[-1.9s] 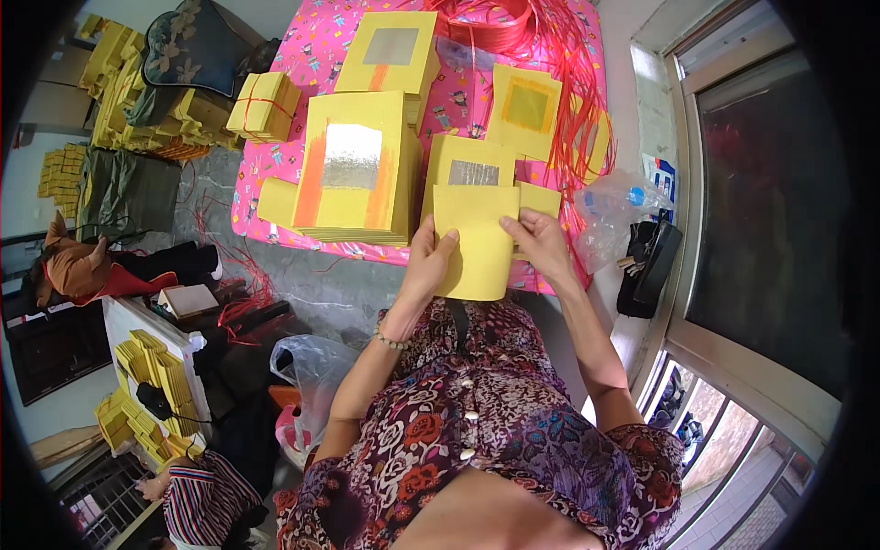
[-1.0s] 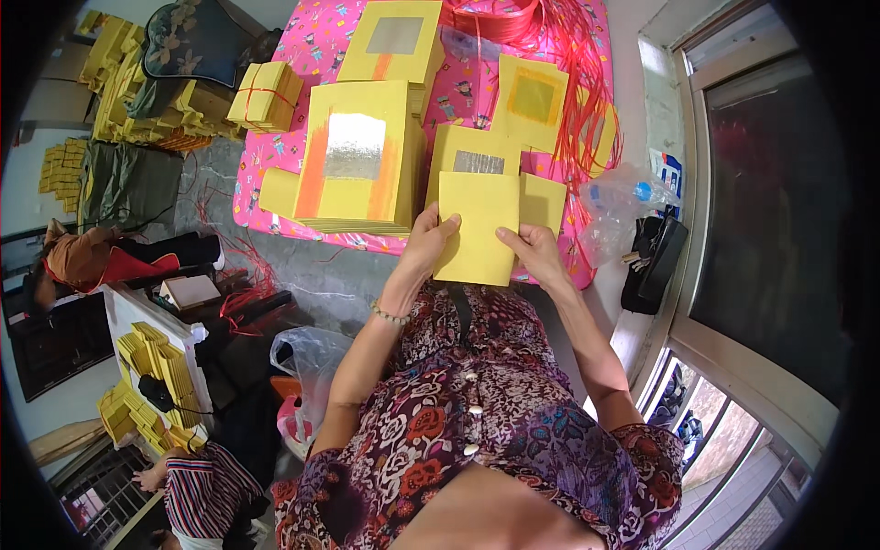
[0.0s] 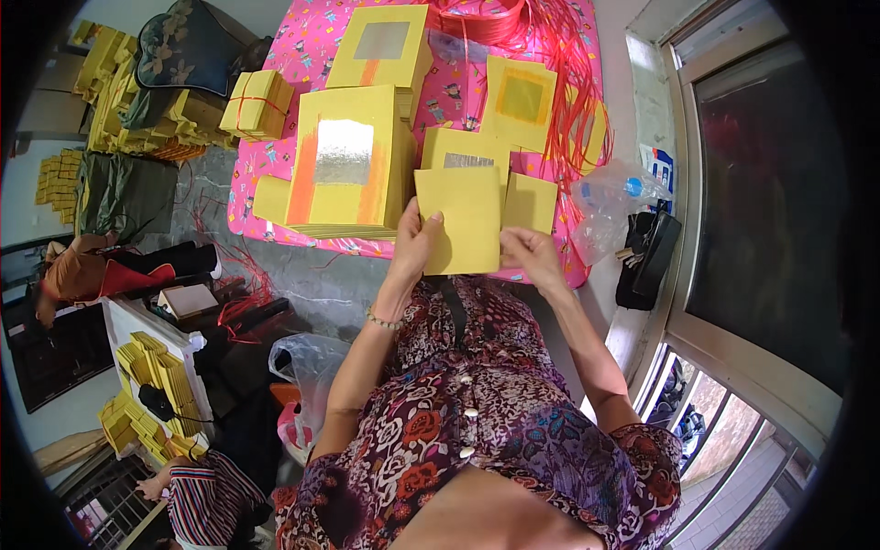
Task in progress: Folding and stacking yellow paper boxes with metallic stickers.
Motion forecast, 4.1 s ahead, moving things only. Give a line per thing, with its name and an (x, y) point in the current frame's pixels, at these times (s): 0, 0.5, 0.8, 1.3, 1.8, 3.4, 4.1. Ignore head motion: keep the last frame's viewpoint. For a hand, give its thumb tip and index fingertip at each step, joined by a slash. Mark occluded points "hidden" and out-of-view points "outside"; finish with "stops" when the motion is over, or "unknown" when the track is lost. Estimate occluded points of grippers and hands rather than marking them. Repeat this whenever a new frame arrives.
yellow paper sheets with silver foil: (459, 220) (480, 253) (488, 248) (471, 233) (486, 219) (527, 215) (542, 207)
yellow paper sheets with silver foil: (466, 153) (466, 153) (466, 153) (466, 153) (466, 153) (466, 153) (450, 199)
left hand: (440, 212)/(441, 194) (457, 241)/(458, 222) (459, 240)/(459, 222) (452, 230)/(456, 221) (458, 218)/(459, 206) (443, 247)/(444, 234) (446, 252)/(451, 238)
right hand: (498, 239)/(491, 237) (518, 215)/(512, 219) (514, 239)/(506, 233) (510, 237)/(509, 212) (517, 226)/(534, 193) (549, 212)/(565, 201) (491, 257)/(494, 244)

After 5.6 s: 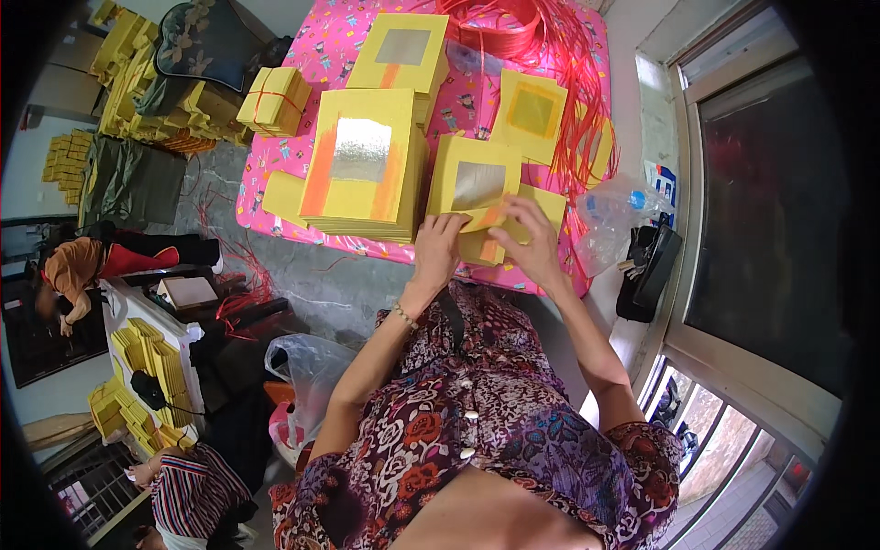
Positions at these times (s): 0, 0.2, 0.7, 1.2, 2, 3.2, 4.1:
yellow paper sheets with silver foil: (476, 187) (484, 195) (491, 235) (493, 232) (496, 231) (496, 227) (488, 230)
left hand: (456, 235)/(464, 219) (456, 228)/(457, 211) (474, 240)/(474, 214) (486, 243)/(479, 213) (481, 233)/(479, 205) (489, 228)/(482, 196) (477, 232)/(467, 200)
right hand: (498, 232)/(506, 212) (524, 197)/(539, 171) (518, 229)/(501, 201) (504, 235)/(507, 205) (503, 233)/(513, 198) (502, 233)/(516, 194) (517, 216)/(509, 204)

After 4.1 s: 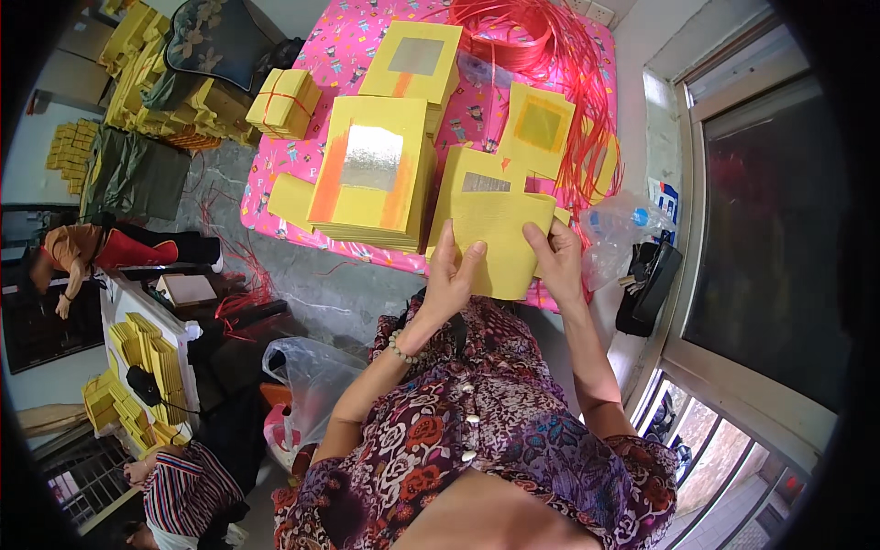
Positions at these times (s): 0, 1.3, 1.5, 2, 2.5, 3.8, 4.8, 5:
yellow paper sheets with silver foil: (499, 243) (481, 233) (482, 233) (488, 242) (483, 254) (471, 241) (554, 232) (546, 236)
left hand: (483, 244)/(474, 212) (466, 237)/(467, 229) (465, 237)/(467, 229) (470, 239)/(470, 219) (469, 243)/(470, 220) (457, 233)/(456, 216) (465, 249)/(465, 240) (463, 254)/(464, 246)
right hand: (523, 229)/(515, 217) (494, 257)/(495, 210) (496, 255)/(505, 205) (513, 238)/(517, 217) (506, 248)/(500, 250) (498, 279)/(492, 285) (570, 240)/(566, 239) (564, 239)/(562, 237)

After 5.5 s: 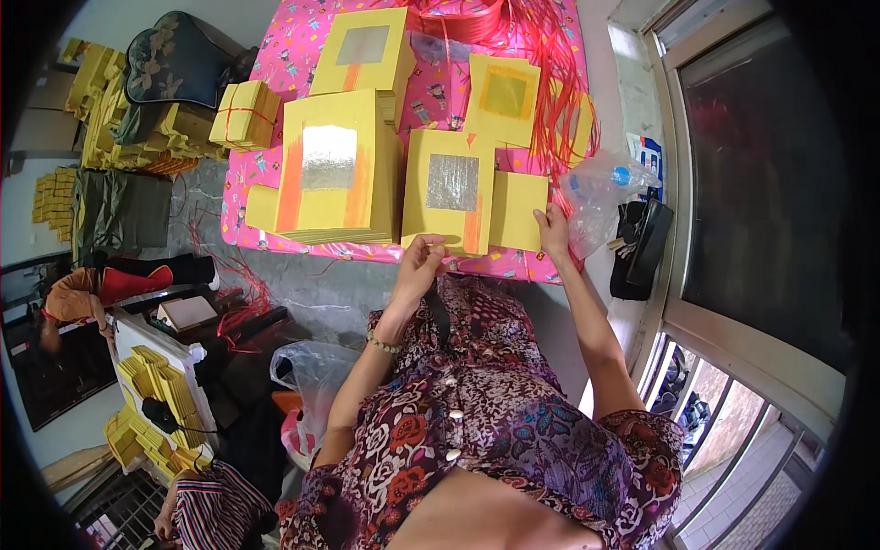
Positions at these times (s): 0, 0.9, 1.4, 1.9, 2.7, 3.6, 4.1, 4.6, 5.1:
yellow paper sheets with silver foil: (450, 190) (426, 197) (427, 196) (431, 197) (442, 195) (437, 235) (434, 241) (434, 241) (427, 243)
left hand: (442, 246)/(444, 241) (438, 251)/(440, 233) (441, 252)/(440, 232) (442, 251)/(440, 232) (441, 234)/(446, 213) (462, 235)/(452, 203) (458, 222)/(455, 194) (452, 216)/(452, 194) (462, 226)/(458, 200)
right hand: (535, 210)/(538, 208) (486, 251)/(492, 227) (483, 252)/(487, 246) (482, 246)/(487, 243) (489, 207)/(508, 175) (486, 222)/(482, 196) (488, 216)/(485, 194) unknown

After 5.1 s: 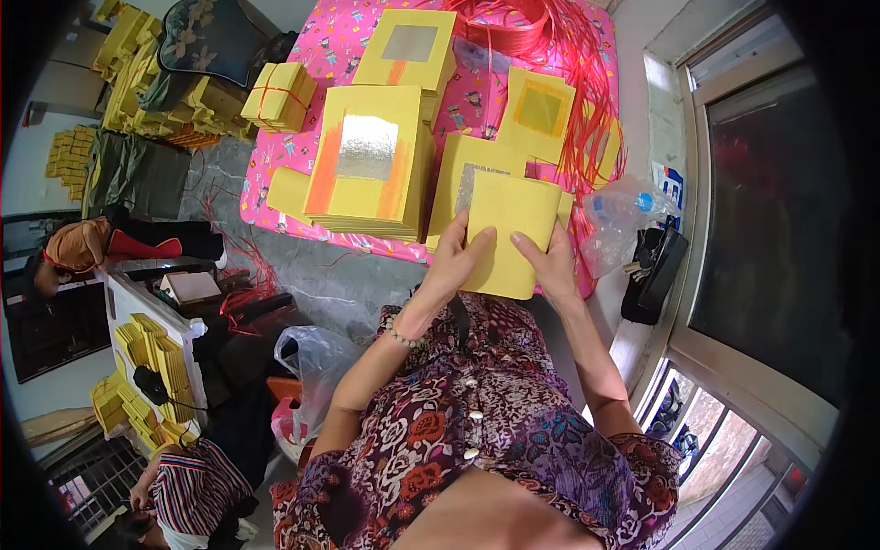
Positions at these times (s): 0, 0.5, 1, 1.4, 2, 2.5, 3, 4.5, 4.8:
yellow paper sheets with silver foil: (509, 234) (509, 235) (498, 238) (492, 237) (488, 248) (488, 236) (485, 223) (491, 232) (496, 229)
left hand: (493, 232)/(490, 206) (491, 235)/(485, 205) (486, 224)/(487, 204) (480, 224)/(482, 205) (475, 234)/(477, 212) (469, 228)/(470, 206) (468, 214)/(467, 193) (470, 235)/(470, 225) (473, 234)/(472, 219)
right hand: (515, 236)/(524, 204) (521, 238)/(522, 211) (514, 226)/(506, 216) (510, 219)/(500, 219) (529, 206)/(518, 211) (513, 231)/(505, 227) (505, 240)/(498, 235) (509, 248)/(522, 210) (513, 240)/(528, 208)

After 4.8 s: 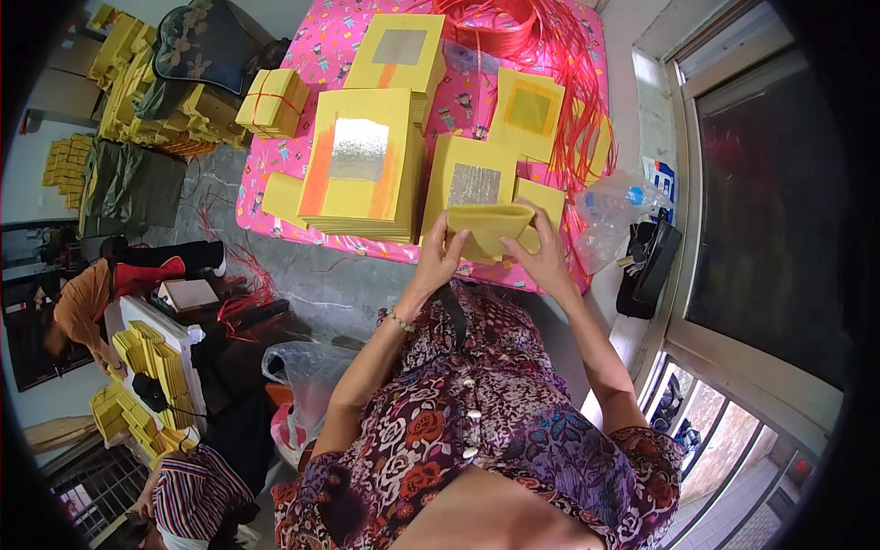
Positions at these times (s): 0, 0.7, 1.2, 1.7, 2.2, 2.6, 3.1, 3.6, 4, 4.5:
yellow paper sheets with silver foil: (488, 227) (516, 222) (541, 222) (536, 223) (536, 222) (540, 209) stops
left hand: (466, 232)/(465, 218) (477, 223)/(477, 212) (457, 232)/(458, 226) (457, 236)/(457, 230) (452, 240)/(451, 231) (454, 255)/(460, 235) (458, 253)/(457, 240) (462, 253)/(457, 240) (463, 254)/(456, 238) (455, 238)/(465, 220)
right hand: (506, 237)/(520, 205) (534, 227)/(525, 223) (555, 224)/(550, 222) (547, 223)/(551, 226) (548, 226)/(567, 215) (503, 254)/(511, 231) (497, 255)/(502, 247) (497, 250)/(502, 246) (496, 248)/(501, 244) (501, 230)/(515, 202)

